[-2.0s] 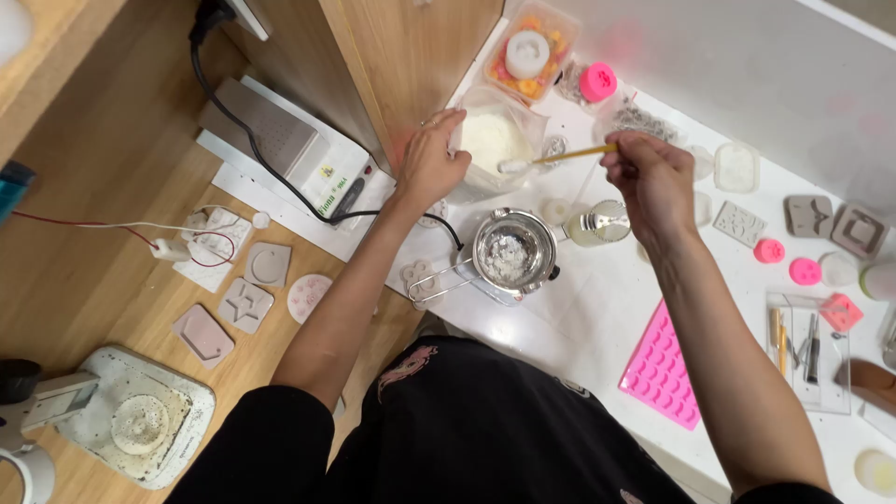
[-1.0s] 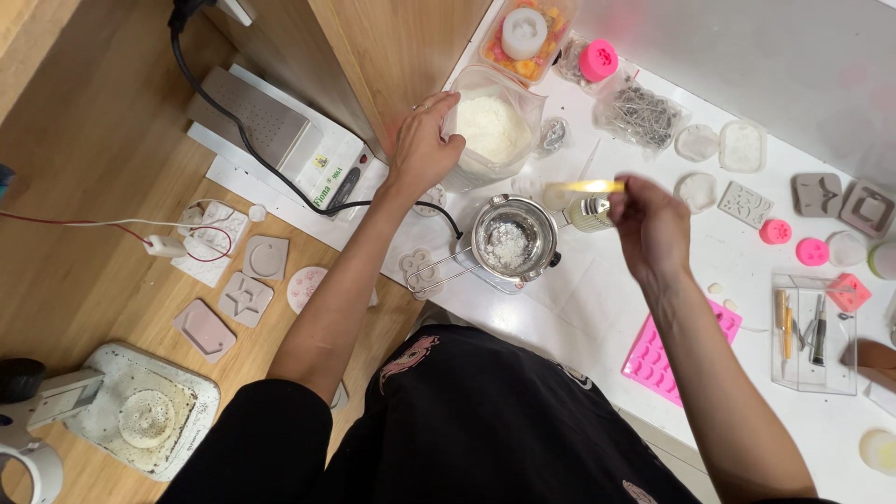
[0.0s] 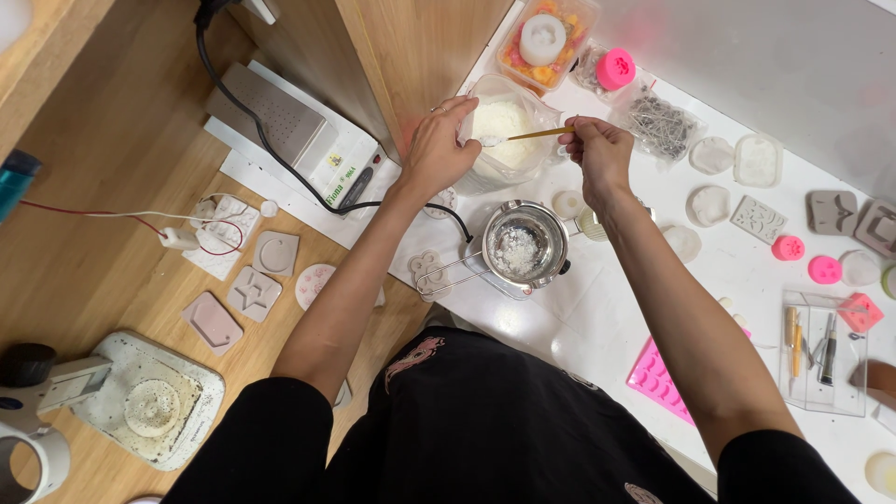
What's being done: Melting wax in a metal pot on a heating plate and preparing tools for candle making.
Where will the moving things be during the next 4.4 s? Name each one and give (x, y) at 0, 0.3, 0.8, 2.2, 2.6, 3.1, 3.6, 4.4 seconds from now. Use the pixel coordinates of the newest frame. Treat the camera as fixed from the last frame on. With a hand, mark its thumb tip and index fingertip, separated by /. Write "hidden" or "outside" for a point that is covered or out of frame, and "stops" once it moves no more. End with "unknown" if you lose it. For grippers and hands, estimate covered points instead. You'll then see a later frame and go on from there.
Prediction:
small gold spoon: (529, 134) (538, 130) (586, 204) (519, 140) (527, 131) (571, 136) (557, 254) (514, 128)
right hand: (580, 123)/(567, 123) (594, 116)/(581, 117) (646, 197)/(632, 194) (561, 128)/(549, 129) (580, 120)/(567, 119) (638, 127)/(622, 122) (589, 262)/(582, 254) (545, 113)/(533, 114)

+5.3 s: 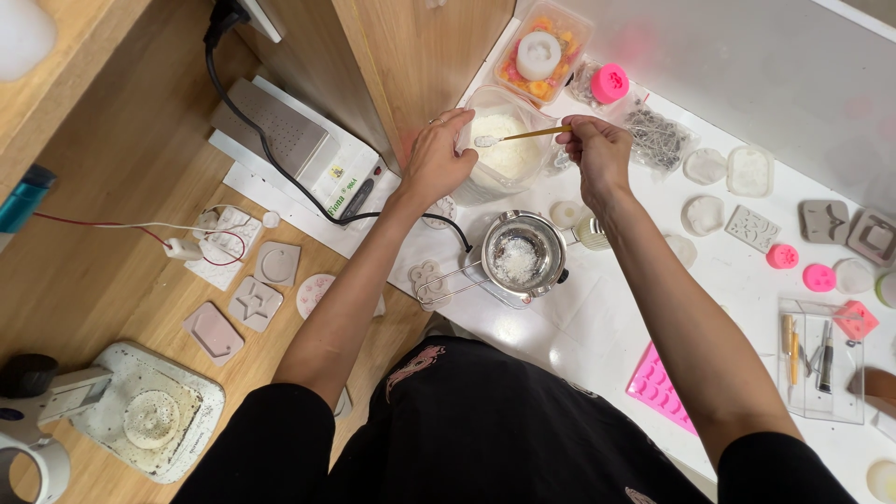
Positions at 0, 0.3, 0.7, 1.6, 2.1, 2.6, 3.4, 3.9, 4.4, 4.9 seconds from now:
small gold spoon: (525, 134) (531, 132) (563, 149) (586, 170) (513, 146) (526, 133) (550, 264) stops
clear plastic bag of white wax flakes: (504, 144) (505, 143) (503, 143) (502, 140) (497, 148) (503, 144) (502, 143) (499, 141) (471, 130) (465, 131)
left hand: (466, 155)/(474, 116) (467, 155)/(475, 115) (466, 152)/(472, 114) (462, 148)/(466, 112) (465, 153)/(467, 111) (467, 154)/(468, 111) (476, 150)/(468, 114) (471, 148)/(465, 139) (434, 131)/(427, 106) (436, 237)/(419, 214)
right hand: (577, 122)/(564, 122) (583, 120)/(571, 120) (627, 135)/(614, 133) (640, 167)/(626, 163) (552, 132)/(539, 134) (578, 119)/(565, 120) (578, 277)/(570, 269) (582, 267)/(577, 258) (572, 268)/(562, 262) (579, 270)/(572, 264)

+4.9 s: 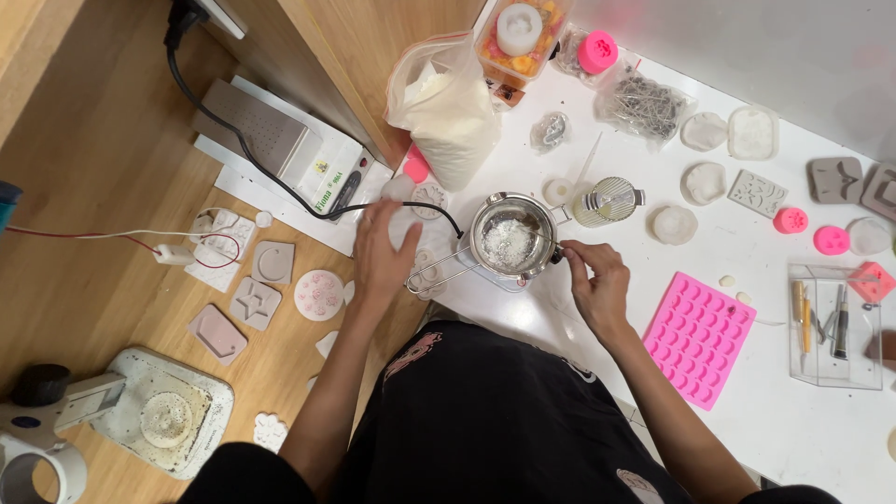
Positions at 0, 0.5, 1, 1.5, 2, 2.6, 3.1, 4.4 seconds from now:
small gold spoon: (539, 244) (534, 248) (541, 235) (541, 235) (521, 232) (533, 226) (531, 226) (549, 236)
left hand: (420, 226)/(402, 204) (439, 263)/(444, 265) (437, 268)/(446, 269) (439, 268)/(447, 270) (471, 287)/(457, 261) (466, 284)/(464, 257) stops
right hand: (569, 251)/(561, 244) (561, 254)/(554, 248) (568, 267)/(575, 248) (554, 259)/(562, 246) (536, 231)/(532, 223) (555, 230)/(546, 225) (550, 227)/(542, 222) (575, 234)/(566, 229)

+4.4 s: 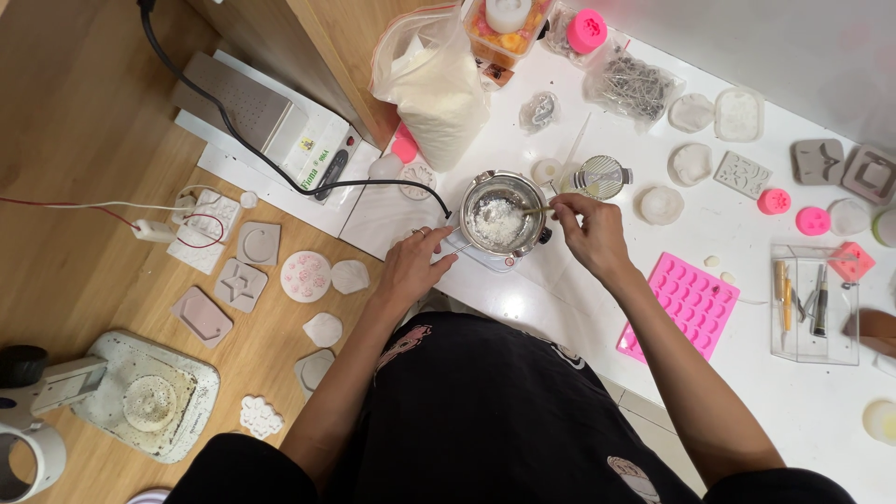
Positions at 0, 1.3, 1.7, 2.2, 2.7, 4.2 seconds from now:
small gold spoon: (535, 210) (494, 218) (522, 237) (532, 232) (519, 215) (535, 227)
right hand: (561, 208)/(551, 203) (519, 228)/(510, 224) (542, 230)/(534, 230) (556, 229)/(548, 226) (553, 220)/(545, 215) (561, 227)/(554, 221)

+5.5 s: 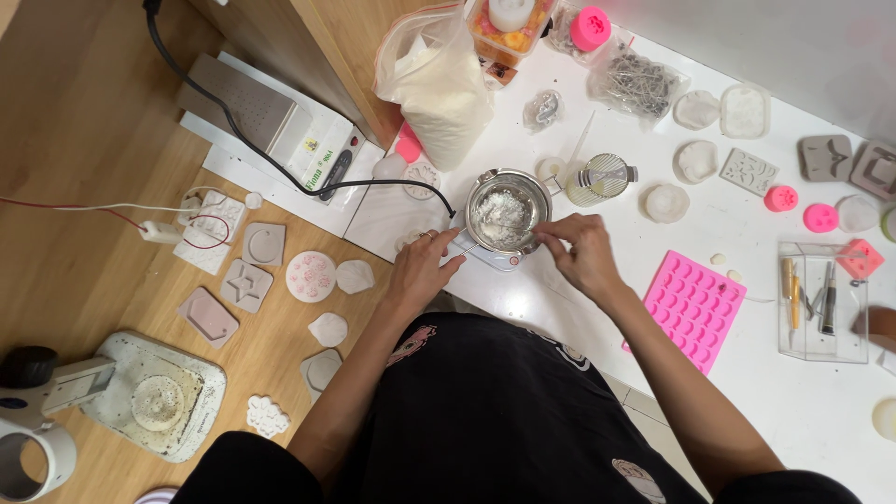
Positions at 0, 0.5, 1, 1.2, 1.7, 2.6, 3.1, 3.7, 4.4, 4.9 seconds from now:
small gold spoon: (521, 231) (530, 204) (523, 191) (529, 239) (510, 236) (519, 214) (523, 204) (531, 228) (543, 221) (526, 205)
right hand: (540, 234)/(532, 234) (551, 210)/(544, 204) (553, 203)/(546, 200) (551, 233)/(544, 229) (531, 253)/(520, 252) (539, 237)/(530, 237) (547, 224)/(537, 218) (558, 229)/(549, 227) (567, 220)/(558, 217) (549, 219)/(537, 212)

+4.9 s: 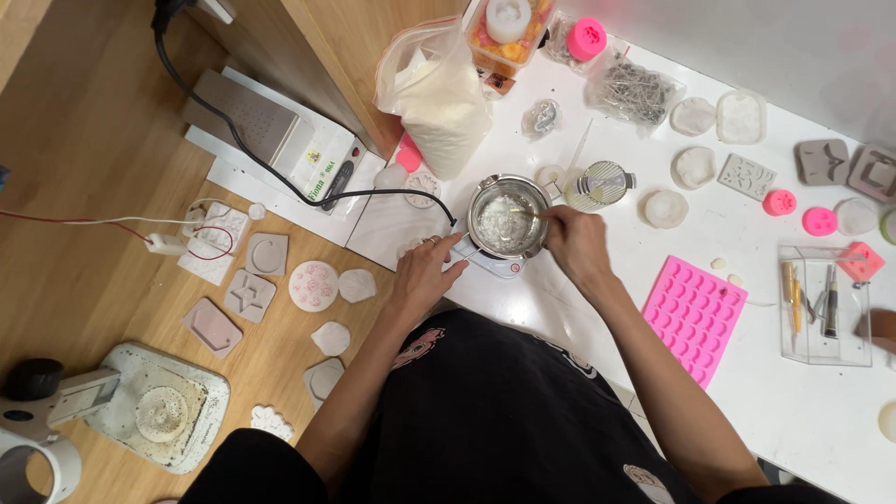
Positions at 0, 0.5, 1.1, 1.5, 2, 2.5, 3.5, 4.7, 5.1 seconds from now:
small gold spoon: (528, 213) (537, 236) (523, 229) (526, 237) (541, 227) (528, 215) (537, 226) (528, 223) (538, 228)
right hand: (550, 227)/(538, 220) (558, 236)/(550, 234) (550, 233)/(539, 229) (549, 241)/(540, 237) (564, 229)/(558, 225) (546, 228)/(537, 220) (565, 225)/(555, 222) (554, 230)/(559, 203) (595, 233)/(601, 225)

